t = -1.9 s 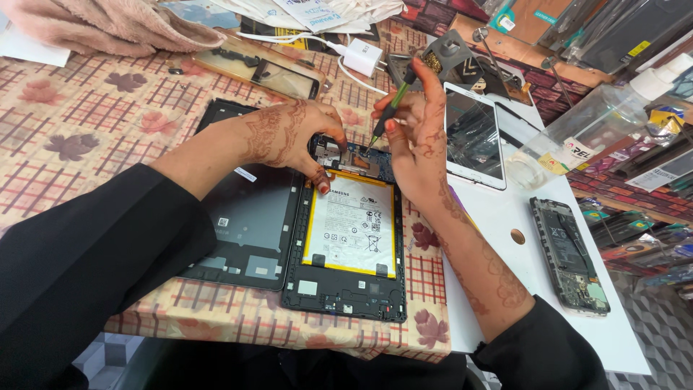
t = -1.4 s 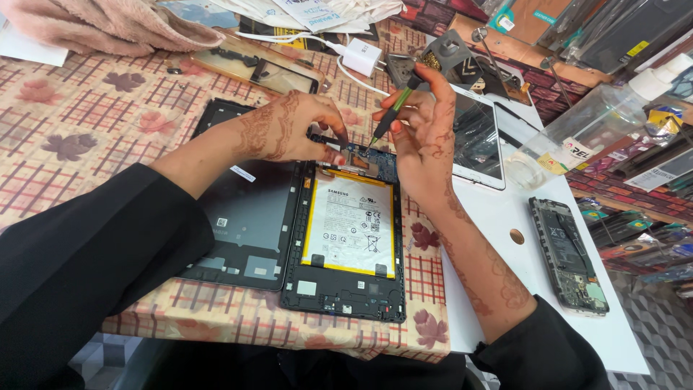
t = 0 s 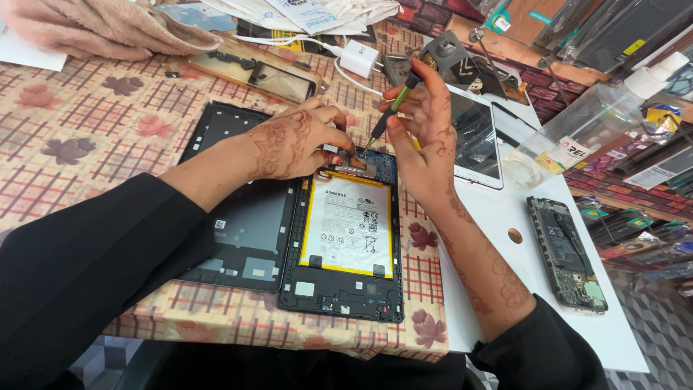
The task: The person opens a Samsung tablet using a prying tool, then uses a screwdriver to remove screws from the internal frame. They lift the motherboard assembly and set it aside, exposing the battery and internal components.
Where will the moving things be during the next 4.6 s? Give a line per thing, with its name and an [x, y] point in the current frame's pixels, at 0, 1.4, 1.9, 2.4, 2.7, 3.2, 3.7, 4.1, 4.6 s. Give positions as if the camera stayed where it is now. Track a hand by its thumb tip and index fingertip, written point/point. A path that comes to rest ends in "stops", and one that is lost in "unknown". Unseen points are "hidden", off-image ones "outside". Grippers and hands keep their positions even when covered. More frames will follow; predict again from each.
green and black precision screwdriver: [393, 108] [398, 109] [399, 106] [395, 120] [391, 122] [389, 122] [385, 129] [385, 126] [388, 120]
left hand: [329, 162]/[348, 153] [341, 157]/[349, 148] [343, 159]/[341, 152] [332, 178]/[332, 164] [331, 179]/[335, 167] [335, 180]/[352, 166] [337, 190]/[347, 173] [339, 189]/[342, 175] [276, 122]/[278, 111]
right hand: [386, 118]/[419, 69] [396, 127]/[424, 68] [393, 120]/[441, 66] [396, 131]/[422, 70] [392, 133]/[418, 72] [390, 133]/[413, 72] [377, 132]/[405, 87] [378, 135]/[404, 84] [381, 132]/[410, 78]

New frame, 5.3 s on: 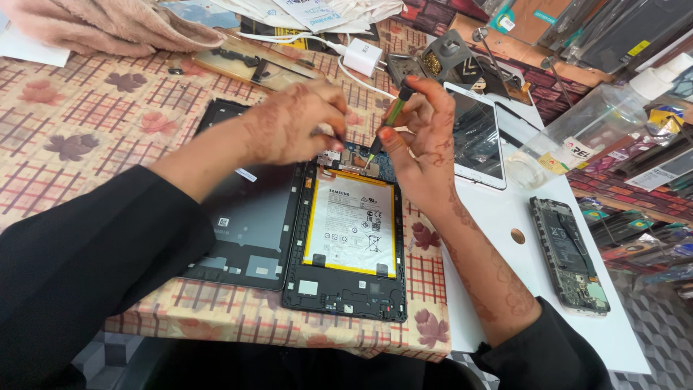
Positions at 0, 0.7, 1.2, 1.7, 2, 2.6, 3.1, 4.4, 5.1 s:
green and black precision screwdriver: [389, 124] [394, 123] [385, 127] [387, 122] [386, 126] [393, 123] [394, 110] [382, 107] [383, 106]
left hand: [337, 151]/[337, 142] [348, 178]/[356, 166] [346, 180]/[355, 172] [342, 178]/[351, 175] [344, 178]/[353, 173] [355, 179]/[354, 170] [288, 126]/[293, 114] [313, 144]/[325, 134] [331, 160]/[345, 150]
right hand: [383, 131]/[414, 84] [395, 127]/[422, 83] [376, 139]/[408, 82] [387, 140]/[411, 77] [383, 139]/[410, 81] [393, 132]/[427, 75] [386, 121]/[432, 83] [370, 117]/[411, 70] [373, 116]/[413, 68]

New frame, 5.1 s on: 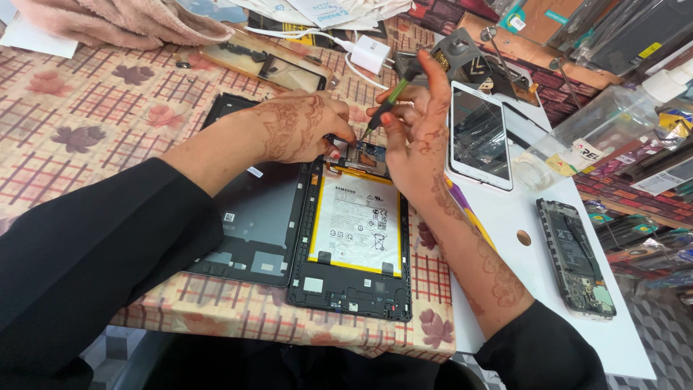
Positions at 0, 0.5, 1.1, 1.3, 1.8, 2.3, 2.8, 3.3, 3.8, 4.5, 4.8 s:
right hand: [379, 112]/[421, 63] [378, 117]/[432, 66] [376, 121]/[425, 65] [383, 122]/[432, 66] [378, 125]/[428, 75] [394, 126]/[432, 77] [392, 128]/[430, 70] [392, 127]/[427, 75] [374, 125]/[420, 70] stops

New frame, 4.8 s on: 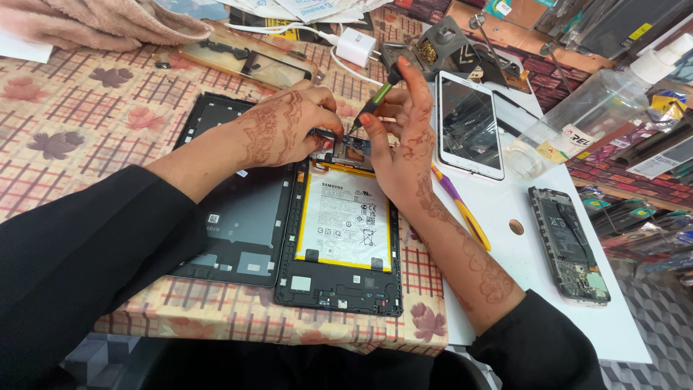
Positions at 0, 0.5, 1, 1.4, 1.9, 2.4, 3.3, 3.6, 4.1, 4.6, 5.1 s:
green and black precision screwdriver: [374, 102] [380, 103] [381, 99] [378, 101] [376, 100] [379, 99] [372, 102] [375, 102] [378, 102] [381, 102] [388, 102]
right hand: [364, 116]/[406, 65] [371, 116]/[413, 65] [369, 117]/[412, 66] [369, 119]/[412, 67] [364, 121]/[408, 67] [364, 117]/[409, 65] [360, 123]/[399, 70] [365, 120]/[408, 69] [367, 118]/[417, 67] [376, 118]/[416, 68] [384, 119]/[426, 72]

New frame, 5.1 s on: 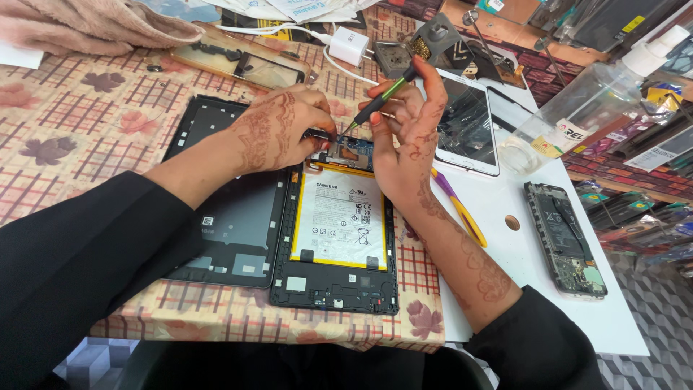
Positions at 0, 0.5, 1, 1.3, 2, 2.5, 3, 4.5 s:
green and black precision screwdriver: [381, 100] [382, 98] [377, 102] [374, 106] [361, 107] [350, 114] [347, 116] [317, 102]
left hand: [319, 148]/[329, 138] [334, 145]/[334, 132] [277, 137]/[278, 120] [268, 149]/[265, 130] [294, 170]/[304, 121] [294, 178]/[302, 125] [295, 179]/[303, 125] [293, 177]/[297, 130]
right hand: [378, 117]/[419, 69] [374, 114]/[426, 68] [371, 118]/[418, 65] [369, 122]/[407, 68] [355, 123]/[398, 69] [346, 133]/[386, 70] [342, 134]/[378, 72] [305, 123]/[325, 52]

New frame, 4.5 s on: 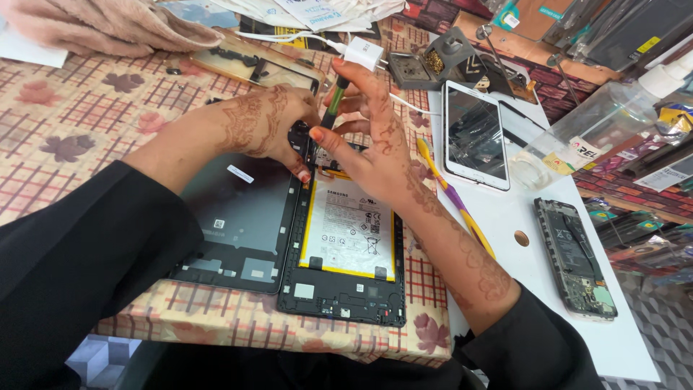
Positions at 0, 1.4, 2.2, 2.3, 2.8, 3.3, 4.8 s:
left hand: [303, 183]/[309, 137] [302, 183]/[313, 136] [303, 182]/[316, 133] [304, 182]/[318, 128] [301, 182]/[315, 132] [301, 181]/[316, 131] [311, 157]/[324, 124]
right hand: [318, 131]/[341, 63] [321, 131]/[355, 69] [323, 131]/[355, 72] [327, 129]/[358, 69] [329, 127]/[369, 67] stops

